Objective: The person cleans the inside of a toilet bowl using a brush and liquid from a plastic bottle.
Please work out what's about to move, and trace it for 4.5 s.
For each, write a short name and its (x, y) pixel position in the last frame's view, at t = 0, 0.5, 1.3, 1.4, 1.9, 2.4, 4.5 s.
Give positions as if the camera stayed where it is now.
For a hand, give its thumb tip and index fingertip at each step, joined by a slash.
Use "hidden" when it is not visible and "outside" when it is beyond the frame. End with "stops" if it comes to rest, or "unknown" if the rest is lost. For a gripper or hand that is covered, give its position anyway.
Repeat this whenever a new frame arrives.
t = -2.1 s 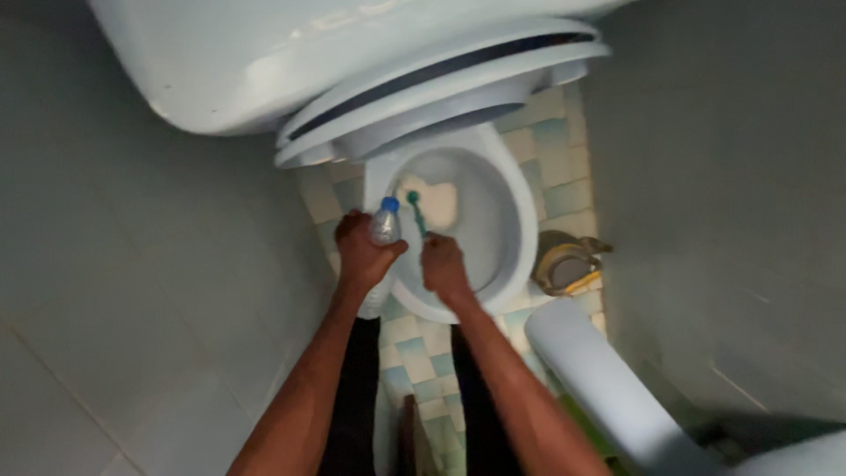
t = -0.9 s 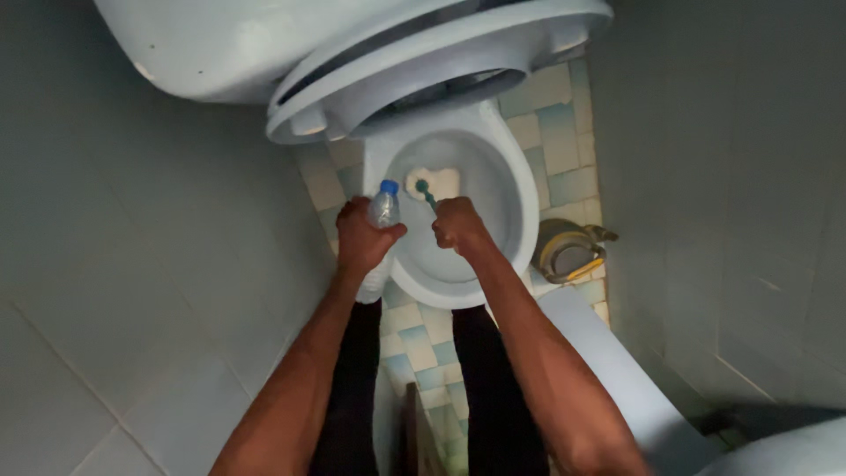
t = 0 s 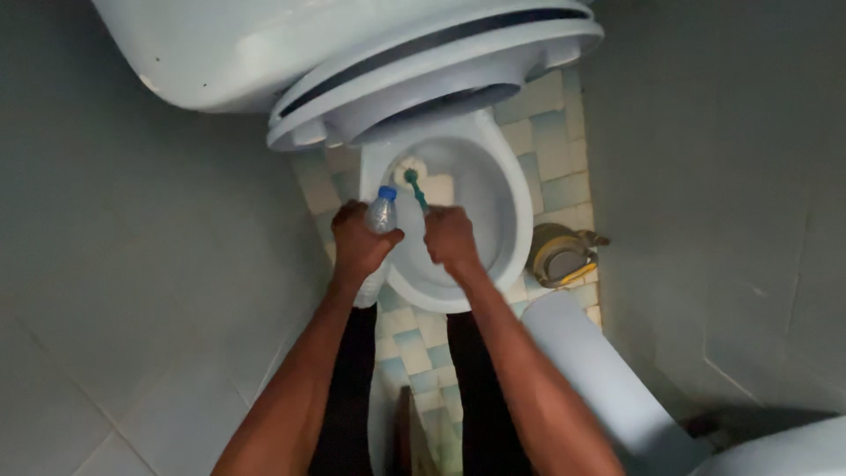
toilet brush with teal handle and white bristles: (420, 196) (437, 212) (430, 203) (436, 206) (436, 207) (421, 211) (433, 225)
clear plastic bottle with blue cap: (375, 247) (373, 249) (378, 249) (375, 251) (386, 297) (384, 302) (381, 281)
left hand: (398, 237)/(376, 216) (396, 237)/(377, 220) (401, 238)/(380, 220) (401, 239)/(378, 218) (415, 271)/(393, 267) (409, 271)/(392, 274) (408, 275)/(382, 256)
right hand: (430, 232)/(434, 229) (432, 247)/(437, 226) (433, 248)/(438, 222) (438, 248)/(444, 224) (438, 251)/(442, 228) (443, 249)/(445, 227) (446, 266)/(444, 260)

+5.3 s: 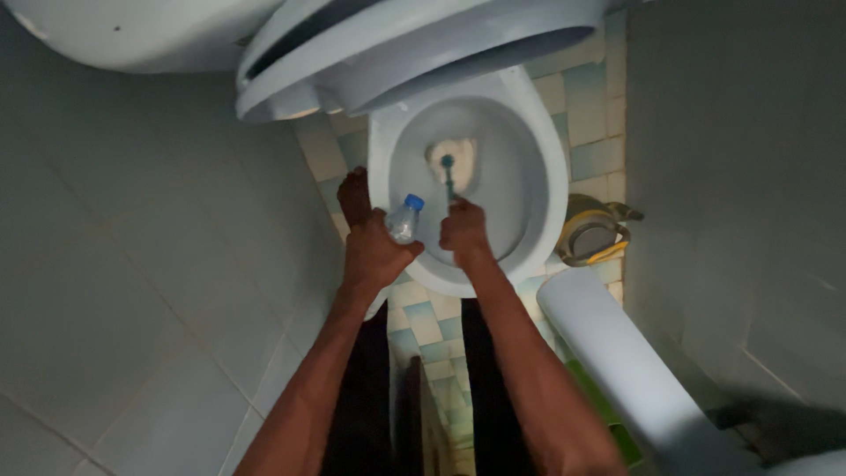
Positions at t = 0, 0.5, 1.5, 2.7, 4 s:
toilet brush with teal handle and white bristles: (451, 185) (449, 189) (444, 191) (457, 201) (478, 172)
right hand: (448, 211)/(439, 200) (457, 235)/(459, 230) (453, 236)/(452, 224) (461, 230)/(466, 217) (495, 199)/(493, 188)

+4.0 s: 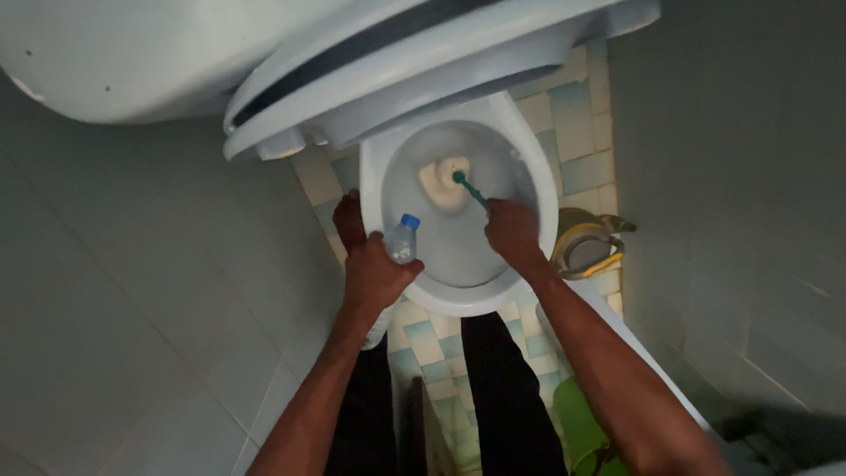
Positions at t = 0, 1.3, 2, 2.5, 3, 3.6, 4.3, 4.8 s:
toilet brush with teal handle and white bristles: (473, 193) (444, 193) (419, 195) (421, 191) (427, 191) (418, 195) (428, 186) (464, 195)
right hand: (490, 219)/(488, 209) (444, 222)/(450, 217) (428, 222)/(427, 216) (438, 233)/(442, 234) (451, 231)/(449, 231) (448, 242)/(445, 238) (442, 219)/(446, 222) (465, 227)/(461, 212)

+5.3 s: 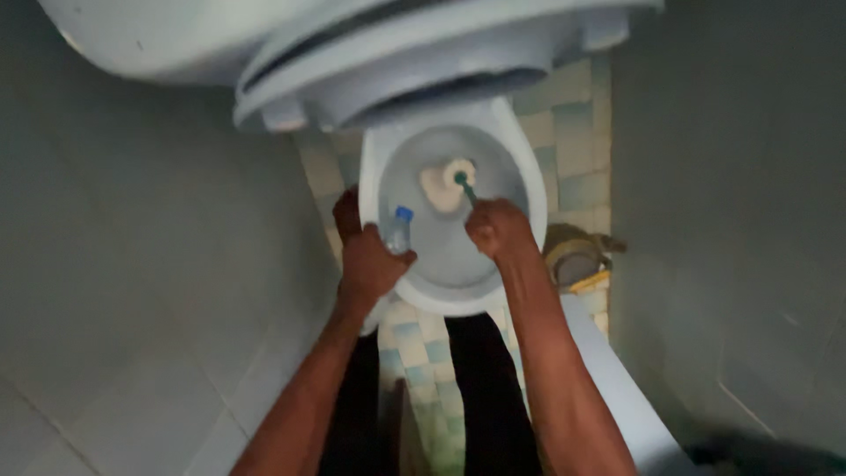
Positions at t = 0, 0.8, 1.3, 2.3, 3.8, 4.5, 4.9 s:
toilet brush with teal handle and white bristles: (471, 194) (434, 192) (470, 188) (451, 200) (508, 173) (515, 193) (558, 178)
clear plastic bottle with blue cap: (385, 268) (391, 268) (389, 266) (383, 271) (395, 247) (486, 253) (530, 276)
left hand: (413, 255)/(382, 237) (421, 252)/(388, 232) (419, 253)/(384, 234) (410, 261)/(390, 238) (436, 246)/(398, 214) (520, 265)/(487, 221) (547, 256)/(538, 233)
right hand: (491, 212)/(495, 217) (443, 204)/(444, 211) (474, 235)/(475, 215) (450, 241)/(455, 218) (499, 227)/(519, 193) (474, 296)/(490, 249) (482, 293)/(499, 257)

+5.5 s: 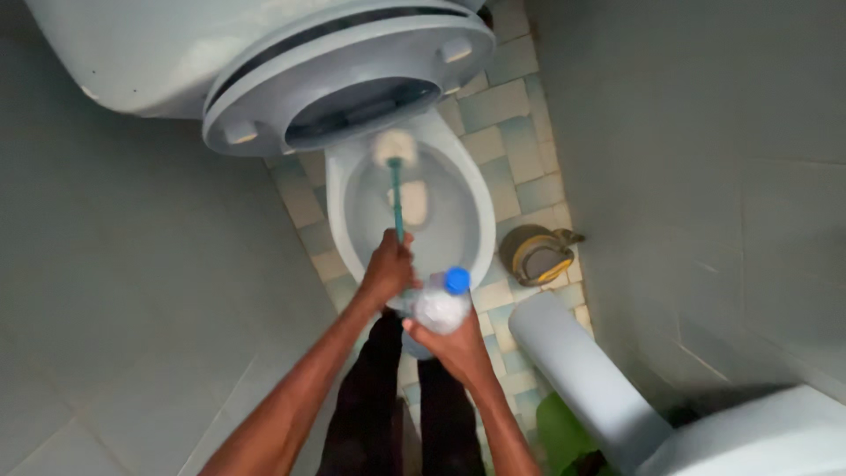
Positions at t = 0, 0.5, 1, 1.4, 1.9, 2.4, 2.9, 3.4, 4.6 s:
toilet brush with teal handle and white bristles: (398, 202) (427, 212) (438, 217) (449, 222) (437, 184) (456, 244) (438, 322) (412, 348) (333, 259)
clear plastic bottle with blue cap: (438, 309) (471, 293) (480, 293) (485, 303) (497, 332) (501, 356) (489, 376) (500, 374) (445, 341)
left hand: (409, 248)/(410, 241) (395, 222)/(379, 231) (413, 239)/(396, 249) (422, 234)/(404, 243) (415, 223)/(398, 233) (431, 273)/(412, 279) (426, 346)/(416, 359) (418, 375)/(420, 390) (333, 306)/(334, 321)
right hand: (409, 325)/(429, 286) (445, 304)/(454, 293) (459, 286)/(460, 290) (462, 297)/(467, 296) (469, 337)/(478, 324) (476, 356)/(489, 338) (469, 371)/(485, 349) (474, 365)/(494, 340) (419, 349)/(429, 329)

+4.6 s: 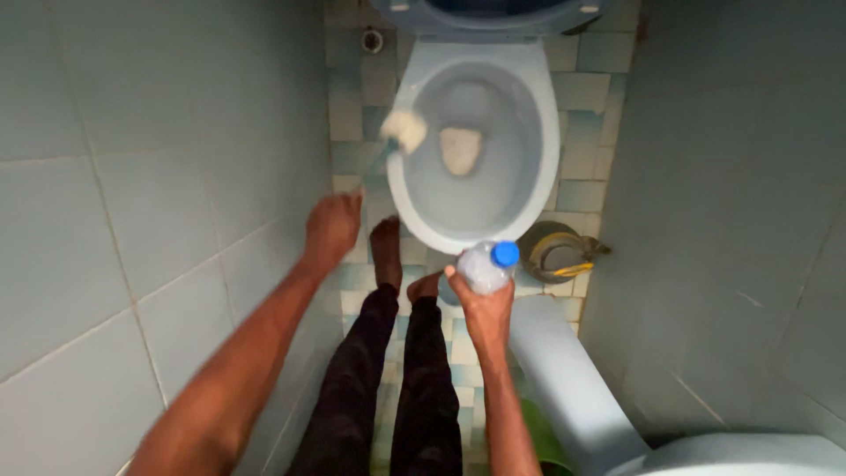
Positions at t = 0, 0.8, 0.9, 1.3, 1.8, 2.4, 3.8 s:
toilet brush with teal handle and white bristles: (375, 165) (396, 159) (408, 120) (414, 116) (425, 107) (418, 120) (389, 96)
clear plastic bottle with blue cap: (480, 271) (487, 219) (492, 217) (488, 215) (512, 186) (536, 182) (519, 166)
left hand: (358, 211)/(350, 230) (394, 183)/(395, 195) (402, 157)/(404, 174) (415, 144)/(415, 171) (435, 137)/(437, 157) (409, 142)/(408, 173) (378, 155)/(372, 147)
right hand: (452, 269)/(466, 256) (453, 220)/(468, 203) (460, 216)/(473, 201) (462, 197)/(481, 199) (483, 177)/(514, 162) (505, 181)/(522, 156) (493, 159)/(519, 141)

